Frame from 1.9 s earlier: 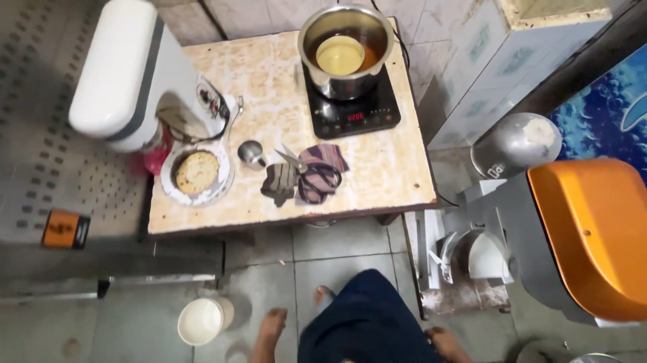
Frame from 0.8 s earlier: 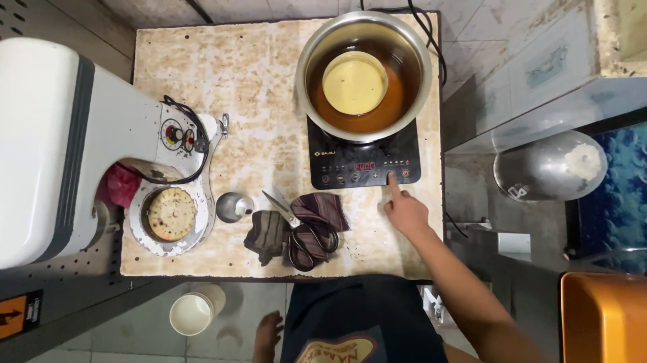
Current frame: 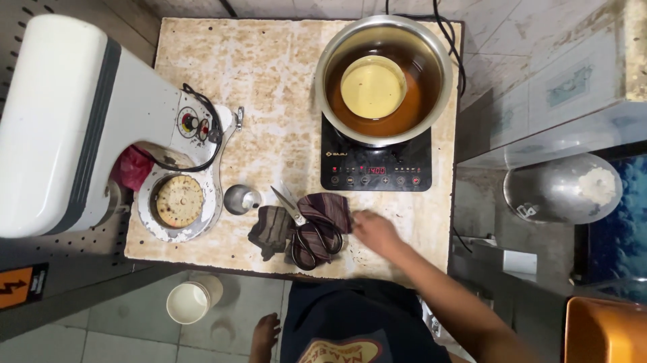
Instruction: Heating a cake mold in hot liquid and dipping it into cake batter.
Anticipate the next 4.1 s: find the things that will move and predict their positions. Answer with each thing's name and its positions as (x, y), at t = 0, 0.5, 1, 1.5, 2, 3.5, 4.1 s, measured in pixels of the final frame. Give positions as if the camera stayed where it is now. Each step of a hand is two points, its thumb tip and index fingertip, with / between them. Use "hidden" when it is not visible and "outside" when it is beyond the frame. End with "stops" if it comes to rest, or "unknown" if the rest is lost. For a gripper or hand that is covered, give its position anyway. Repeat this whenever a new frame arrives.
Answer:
black-handled scissors: (301, 221) (297, 225) (330, 227) (421, 75) (396, 55) (398, 55) (400, 64)
left hand: (274, 312)/(276, 312) (272, 318)/(274, 315) (271, 314)/(274, 313) (277, 308)/(278, 307) (288, 324)/(289, 328) stops
right hand: (354, 227)/(352, 214) (310, 257)/(304, 223) (356, 251)/(342, 220) (450, 95)/(442, 76) (414, 66)/(415, 66) (416, 76)/(416, 66) (421, 74)/(421, 64)

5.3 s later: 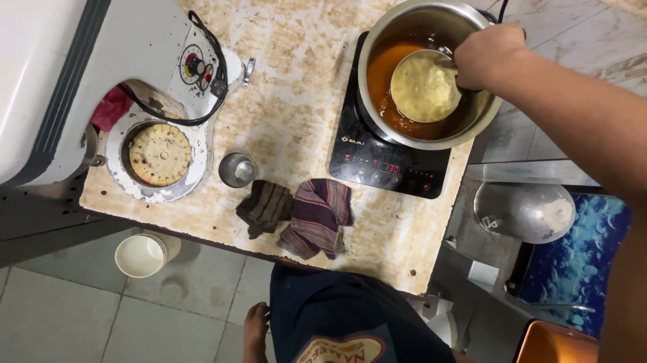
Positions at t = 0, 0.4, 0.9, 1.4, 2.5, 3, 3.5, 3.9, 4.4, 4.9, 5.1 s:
black-handled scissors: (459, 71) (465, 79) (460, 70) (454, 61) (462, 80) (456, 72) (468, 72) (473, 82) (459, 81) stops
right hand: (469, 84)/(478, 74) (470, 80)/(480, 71) (467, 79)/(478, 67) (471, 77)/(479, 67) (463, 73)/(477, 65) (466, 76)/(474, 68) (482, 69)/(497, 57) (482, 75)/(497, 64) (464, 84)/(479, 73) (463, 88)/(482, 76) (463, 84)/(476, 72)

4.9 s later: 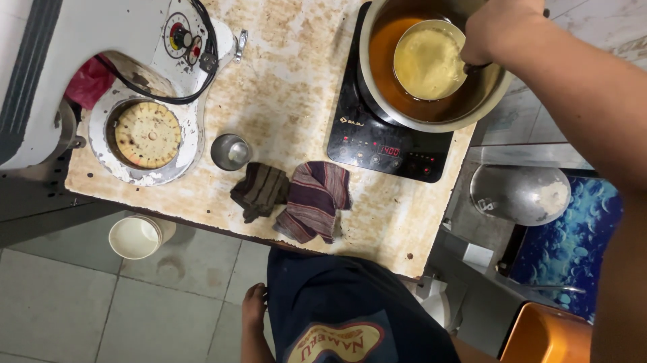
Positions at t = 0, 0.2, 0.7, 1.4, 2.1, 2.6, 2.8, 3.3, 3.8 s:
black-handled scissors: (469, 63) (467, 60) (466, 65) (474, 73) (464, 67) (459, 62) (460, 62) (451, 33) (445, 28)
right hand: (470, 64)/(490, 51) (470, 59)/(484, 46) (468, 58)/(483, 48) (477, 63)/(487, 56) (466, 64)/(482, 54) (462, 61)/(477, 49) (463, 63)/(478, 50) (464, 54)/(474, 41) (457, 50)/(468, 38)

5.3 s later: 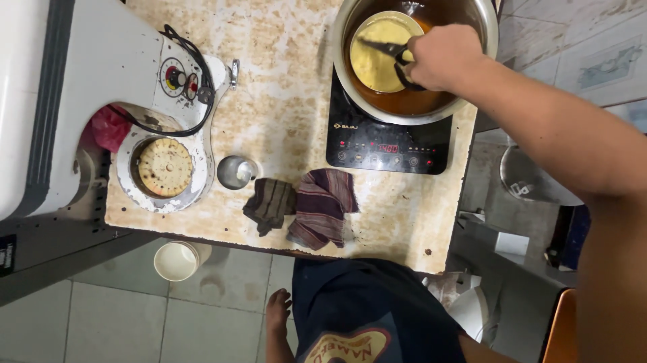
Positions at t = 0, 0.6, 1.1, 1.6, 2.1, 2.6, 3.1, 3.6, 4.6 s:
black-handled scissors: (400, 51) (413, 35) (410, 40) (406, 42) (416, 41) (422, 38) (410, 44) (415, 41) (419, 41)
right hand: (409, 70)/(422, 58) (422, 58)/(434, 44) (418, 61)/(433, 48) (416, 64)/(431, 50) (423, 65)/(437, 47) (426, 60)/(442, 50) (414, 66)/(434, 55) (416, 63)/(437, 50) (421, 62)/(441, 49)

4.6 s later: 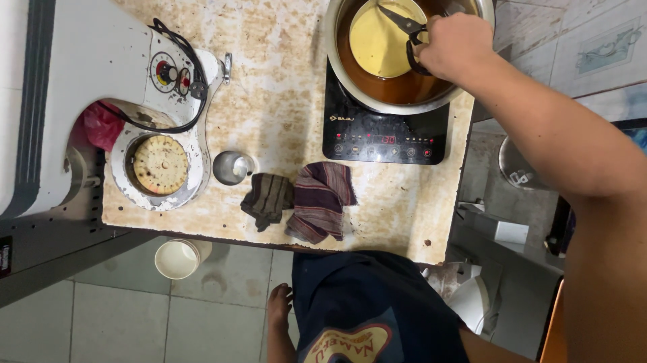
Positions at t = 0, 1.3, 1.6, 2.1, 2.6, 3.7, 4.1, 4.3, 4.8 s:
black-handled scissors: (414, 28) (432, 35) (431, 54) (421, 64) (435, 65) (486, 54) (464, 67) (435, 66) (419, 59)
right hand: (417, 50)/(437, 36) (438, 52)/(451, 49) (441, 71)/(457, 62) (428, 80)/(445, 65) (448, 83)/(455, 65) (501, 95)/(475, 77) (472, 102)/(469, 57) (459, 88)/(451, 60) (442, 70)/(439, 58)

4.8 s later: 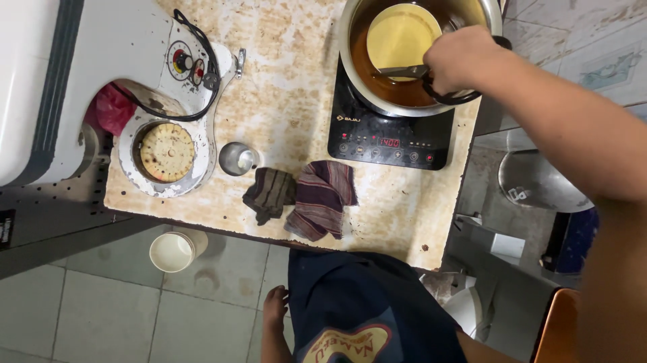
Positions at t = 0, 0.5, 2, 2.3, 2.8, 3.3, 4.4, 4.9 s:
black-handled scissors: (425, 72) (443, 71) (514, 56) (521, 61) (543, 72) (472, 93) (511, 89) (505, 64)
round metal cake mold: (403, 42) (407, 49) (433, 51) (438, 51) (443, 64) (443, 64) (448, 67) (445, 61)
right hand: (446, 83)/(443, 72) (458, 97)/(448, 66) (516, 87)/(521, 64) (521, 96)/(534, 64) (553, 107)/(567, 80) (487, 127)/(492, 93) (523, 123)/(533, 98) (510, 94)/(525, 78)

